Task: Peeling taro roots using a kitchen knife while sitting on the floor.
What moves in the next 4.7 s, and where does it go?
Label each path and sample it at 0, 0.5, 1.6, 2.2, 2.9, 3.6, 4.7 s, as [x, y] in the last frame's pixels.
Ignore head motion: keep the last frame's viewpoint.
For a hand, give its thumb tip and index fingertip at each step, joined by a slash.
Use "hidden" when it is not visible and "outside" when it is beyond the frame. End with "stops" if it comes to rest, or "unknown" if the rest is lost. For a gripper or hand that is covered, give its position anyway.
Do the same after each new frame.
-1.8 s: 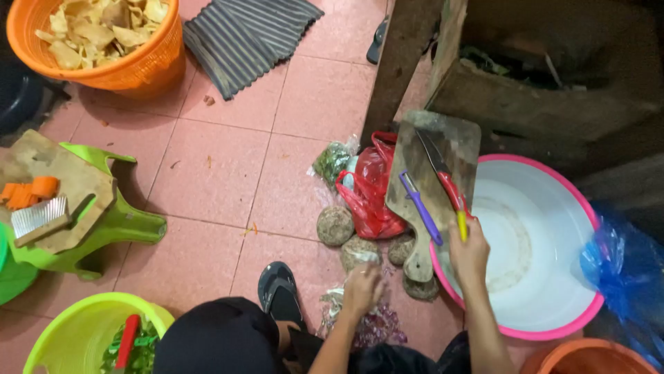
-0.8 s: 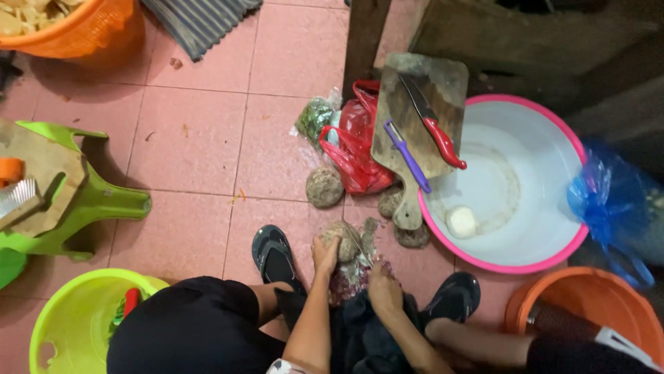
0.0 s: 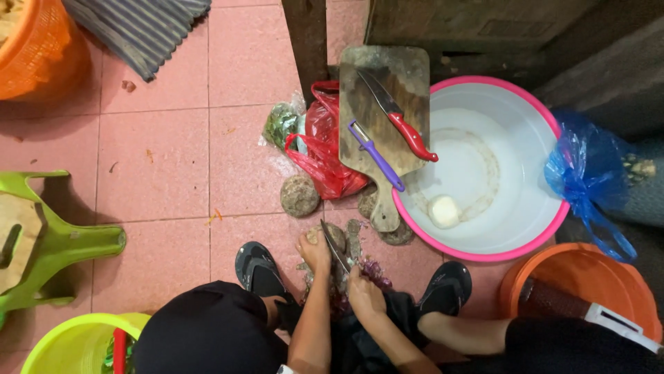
yellow-handled kitchen knife: [337, 252] [334, 242] [345, 249] [299, 263] [305, 239] [338, 204] [305, 216]
large round brown taro root: [327, 241] [326, 245] [317, 255] [306, 253] [307, 257] [307, 280] [303, 251]
left hand: [320, 231]/[307, 232] [319, 230]/[307, 232] [303, 256]/[304, 250] [292, 257]/[287, 240] [307, 255]/[289, 237] [286, 286]/[281, 255] [299, 255]/[285, 237]
right hand: [354, 279]/[359, 277] [349, 272]/[357, 265] [345, 266]/[346, 241] [326, 284]/[319, 246] [324, 262]/[320, 243] [351, 223]/[349, 211] [337, 254]/[330, 233]

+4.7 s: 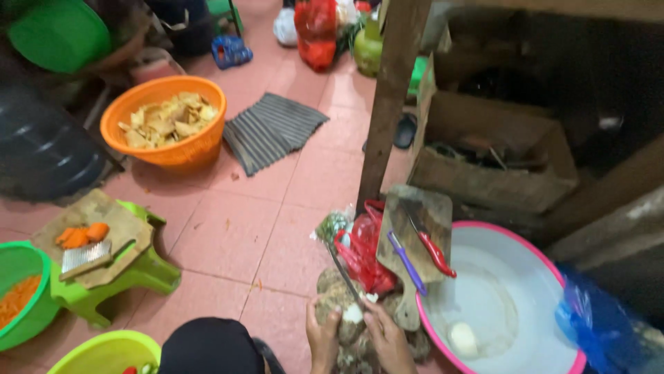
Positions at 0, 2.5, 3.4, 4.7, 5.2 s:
yellow-handled kitchen knife: [349, 283] hidden [352, 310] [347, 321] [349, 318]
large round brown taro root: [340, 310] hidden [353, 313] [352, 325] [350, 327]
right hand: [367, 321]/[364, 304] [379, 307]/[371, 294] [368, 340]/[373, 311] [363, 340]/[374, 313] [362, 343]/[363, 320]

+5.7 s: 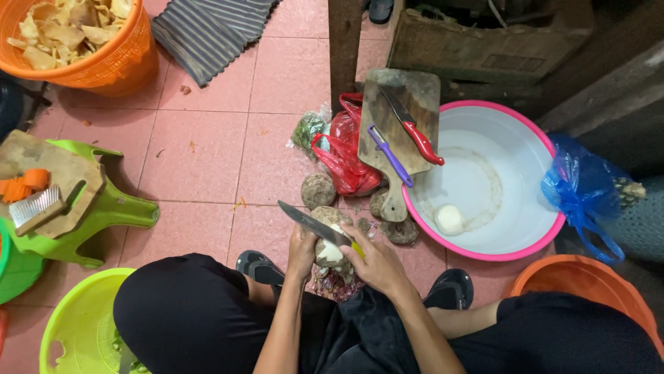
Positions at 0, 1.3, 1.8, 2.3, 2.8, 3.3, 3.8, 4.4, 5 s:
yellow-handled kitchen knife: [324, 231] [330, 224] [332, 232] [335, 201] [328, 210] [320, 219] [350, 211] [379, 203] [356, 189]
large round brown taro root: [330, 235] [339, 227] [339, 233] [332, 228] [334, 234] [319, 228] [324, 225] [345, 229] [321, 222]
left hand: [322, 230]/[317, 216] [334, 236]/[326, 212] [340, 241]/[332, 219] [350, 232]/[326, 209] [333, 242]/[318, 217] [319, 228]/[303, 207] [327, 227]/[304, 210] [331, 228]/[323, 217] [293, 222]/[305, 204]
right hand: [344, 249]/[340, 229] [353, 246]/[353, 213] [353, 252]/[349, 229] [356, 227]/[350, 214] [368, 215]/[365, 212] [335, 236]/[338, 216] [356, 217]/[352, 207] [378, 215]/[367, 229] [367, 220]/[369, 211]

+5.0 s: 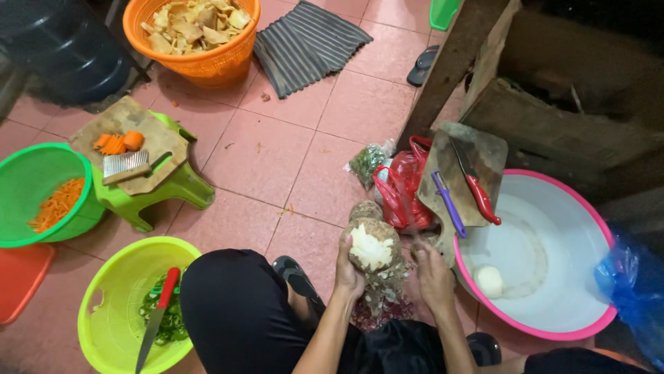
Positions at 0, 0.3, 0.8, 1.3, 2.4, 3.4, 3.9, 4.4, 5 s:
yellow-handled kitchen knife: [412, 223] [370, 243] [374, 239] [410, 235] [429, 234] [406, 255] [383, 285] [376, 283] [376, 275]
large round brown taro root: [372, 245] [371, 246] [368, 252] [375, 259] [376, 267] [375, 259] [361, 268] [366, 262] [370, 267]
left hand: [348, 238]/[359, 225] [356, 241]/[358, 231] [362, 238]/[359, 235] [369, 243]/[367, 239] [372, 247]/[365, 234] [367, 245]/[370, 240] [359, 255]/[343, 258] [370, 255]/[350, 251] [374, 257]/[356, 253]
right hand: [417, 255]/[418, 247] [387, 267]/[393, 239] [385, 262]/[385, 245] [415, 250]/[412, 240] [434, 244]/[425, 247] [398, 273]/[418, 265] [389, 305]/[391, 305] [382, 311]/[391, 307] [379, 295]/[386, 299]

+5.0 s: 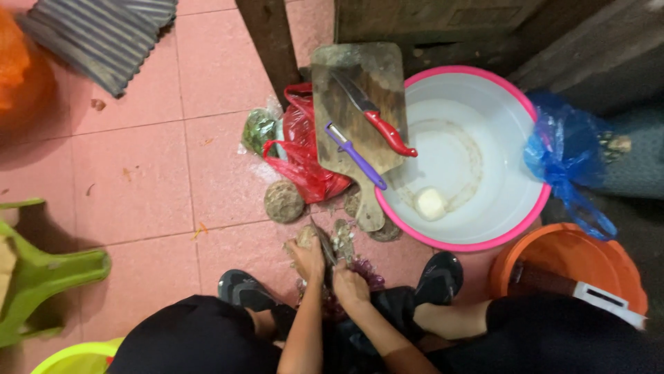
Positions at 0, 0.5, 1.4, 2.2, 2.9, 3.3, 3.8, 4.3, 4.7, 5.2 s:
yellow-handled kitchen knife: [326, 247] [329, 247] [323, 241] [322, 227] [289, 235] [315, 216] [290, 254] [282, 263] [280, 252] [289, 244]
large round brown taro root: [314, 245] [309, 241] [311, 242] [309, 238] [287, 251] [295, 265] [289, 259] [289, 262] [288, 261] [281, 260]
left hand: [314, 234]/[295, 238] [309, 236]/[291, 239] [311, 233]/[292, 236] [300, 235]/[290, 231] [289, 247]/[262, 241] [286, 266]/[274, 244] [276, 261]/[267, 241] [284, 262]/[272, 241] [285, 259]/[272, 246] [266, 263]/[259, 235]
right hand: [335, 267]/[345, 265] [342, 269]/[354, 260] [337, 262]/[342, 264] [339, 252]/[345, 238] [308, 263]/[303, 242] [326, 233]/[326, 219] [306, 276]/[308, 243] [301, 284]/[294, 254] [300, 271]/[295, 253] [305, 269]/[308, 230]

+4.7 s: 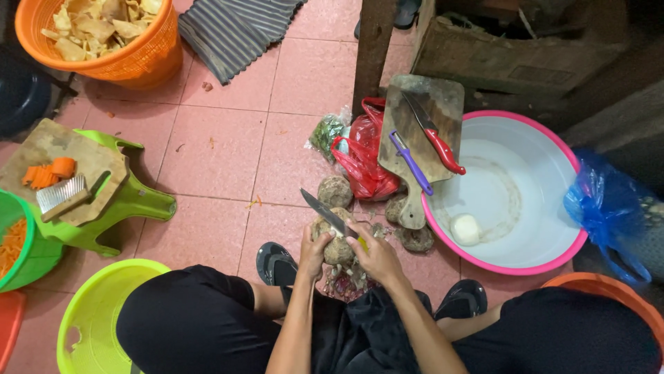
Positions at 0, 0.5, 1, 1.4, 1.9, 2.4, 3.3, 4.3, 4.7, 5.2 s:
yellow-handled kitchen knife: [335, 220] [346, 213] [335, 218] [337, 215] [339, 212] [361, 204] [333, 224] [333, 225] [357, 198] [387, 198]
large round brown taro root: [335, 237] [330, 233] [331, 231] [332, 227] [334, 229] [340, 232] [328, 229] [330, 232] [337, 222] [333, 210]
left hand: [334, 232]/[324, 222] [319, 230]/[316, 210] [330, 231]/[321, 212] [331, 229]/[321, 210] [327, 232]/[323, 214] [333, 230]/[321, 216] [313, 227]/[315, 205] [316, 227]/[318, 205] [328, 222]/[322, 206] [323, 219]/[319, 209]
right hand: [349, 240]/[346, 226] [355, 235]/[363, 207] [348, 239]/[348, 216] [350, 236]/[350, 213] [355, 237]/[353, 214] [372, 218]/[365, 209] [348, 244]/[344, 221] [347, 244]/[343, 218] [364, 220]/[358, 205] [382, 222]/[386, 238]

